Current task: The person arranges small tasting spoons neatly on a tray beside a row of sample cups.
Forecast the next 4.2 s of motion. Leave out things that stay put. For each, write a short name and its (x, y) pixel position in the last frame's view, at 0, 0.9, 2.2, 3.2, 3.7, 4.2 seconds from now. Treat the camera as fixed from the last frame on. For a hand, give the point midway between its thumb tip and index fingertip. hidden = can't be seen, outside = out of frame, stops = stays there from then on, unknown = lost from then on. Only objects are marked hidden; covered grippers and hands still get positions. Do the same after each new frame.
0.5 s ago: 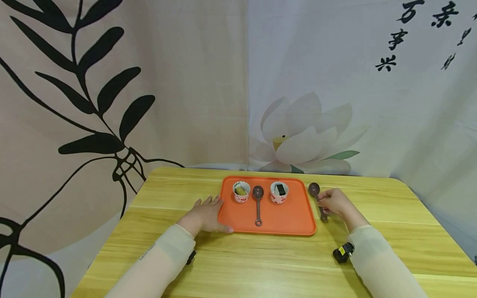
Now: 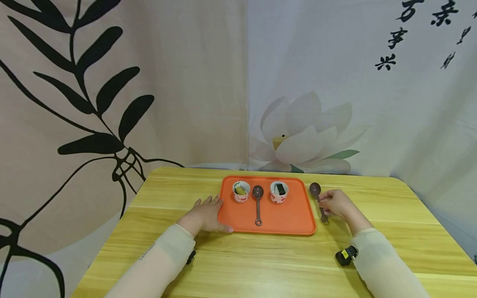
brown plastic spoon: (320, 202) (319, 202) (310, 203) (302, 202) (299, 203) (297, 205)
right hand: (314, 202) (314, 203) (305, 202) (296, 201) (294, 202) (293, 205)

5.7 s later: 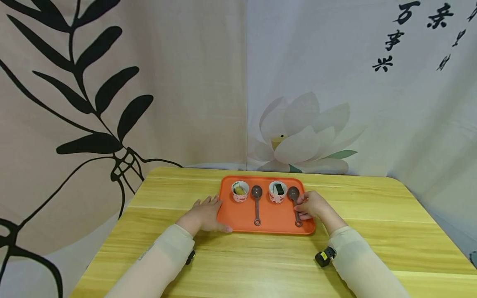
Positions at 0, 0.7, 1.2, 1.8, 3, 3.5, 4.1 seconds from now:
right hand: (292, 206) (292, 207) (293, 208) (296, 211) (310, 209) (317, 209) (329, 201)

